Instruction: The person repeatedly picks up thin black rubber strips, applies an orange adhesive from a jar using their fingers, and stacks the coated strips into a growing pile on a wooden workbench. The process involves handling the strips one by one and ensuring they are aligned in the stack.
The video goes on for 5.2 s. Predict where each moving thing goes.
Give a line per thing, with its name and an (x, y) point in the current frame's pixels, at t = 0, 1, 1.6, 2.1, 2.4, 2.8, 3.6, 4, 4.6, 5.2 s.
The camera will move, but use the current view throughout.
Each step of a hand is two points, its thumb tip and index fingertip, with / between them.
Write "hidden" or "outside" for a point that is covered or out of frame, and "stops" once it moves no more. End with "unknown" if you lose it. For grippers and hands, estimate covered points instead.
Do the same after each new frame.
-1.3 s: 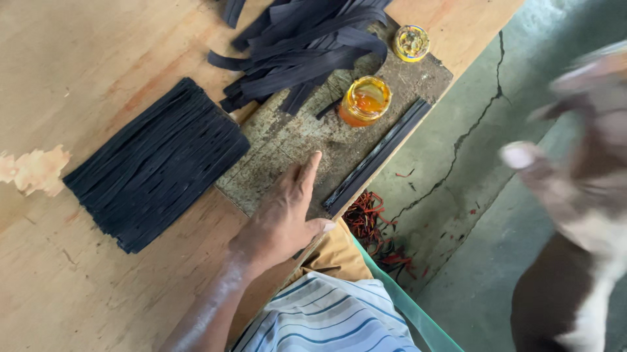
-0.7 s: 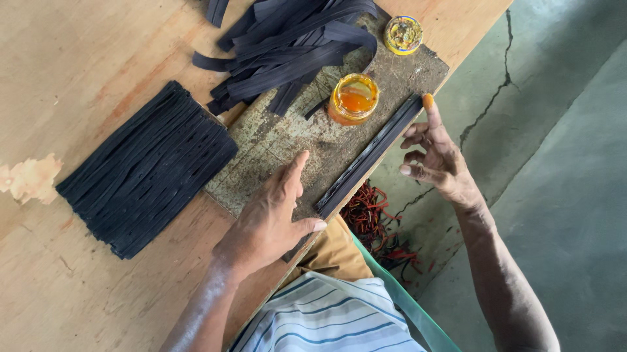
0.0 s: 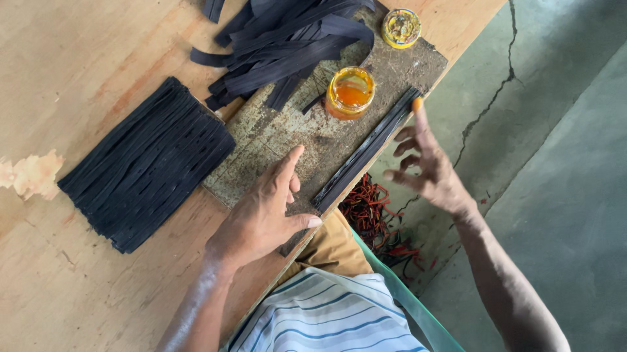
glass jar of orange adhesive: (349, 95) (349, 95) (349, 95) (349, 95) (349, 95) (349, 95) (327, 123) (297, 120) (281, 134) (225, 202)
yellow jar lid: (401, 28) (401, 28) (401, 28) (401, 28) (401, 28) (406, 27) (356, 110) (314, 90) (293, 109) (265, 189)
left hand: (318, 226)/(296, 144) (307, 231)/(290, 142) (298, 189)/(287, 143) (297, 185)/(289, 144) (315, 178)/(295, 133) (368, 130)/(329, 61) (356, 156)/(356, 102) (332, 139)/(311, 83) (306, 140)/(268, 91) (259, 236)/(256, 178)
right hand: (385, 179)/(419, 101) (359, 235)/(352, 185) (359, 237)/(312, 214) (431, 149)/(415, 102) (464, 112)/(471, 67) (391, 50)/outside (370, 131)/(342, 18) (313, 128)/(306, 20) (313, 145)/(296, 130) (268, 245)/(224, 225)

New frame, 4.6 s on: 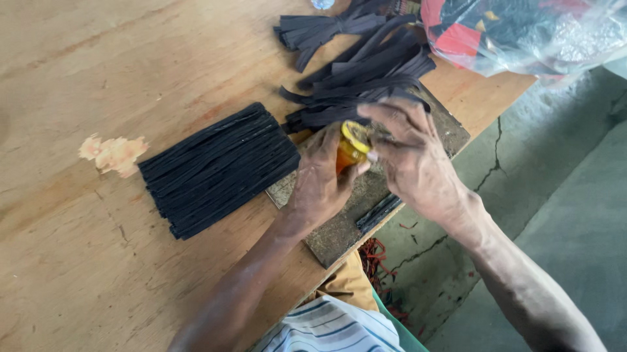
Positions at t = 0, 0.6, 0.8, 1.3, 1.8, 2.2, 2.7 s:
glass jar of orange adhesive: (349, 153) (315, 188) (312, 186) (311, 189) (310, 208) (278, 219) (254, 242)
yellow jar lid: (360, 137) (335, 189) (334, 184) (332, 186) (324, 193) (287, 203) (258, 232)
left hand: (364, 162)/(348, 120) (332, 221)/(341, 174) (331, 217)/(334, 168) (325, 204)/(327, 165) (336, 222)/(311, 181) (302, 228)/(273, 190) (275, 257)/(246, 226)
right hand: (381, 161)/(374, 146) (346, 225)/(329, 196) (345, 211)/(330, 190) (344, 194)/(338, 182) (354, 212)/(317, 185) (309, 226)/(283, 215) (351, 232)/(354, 211)

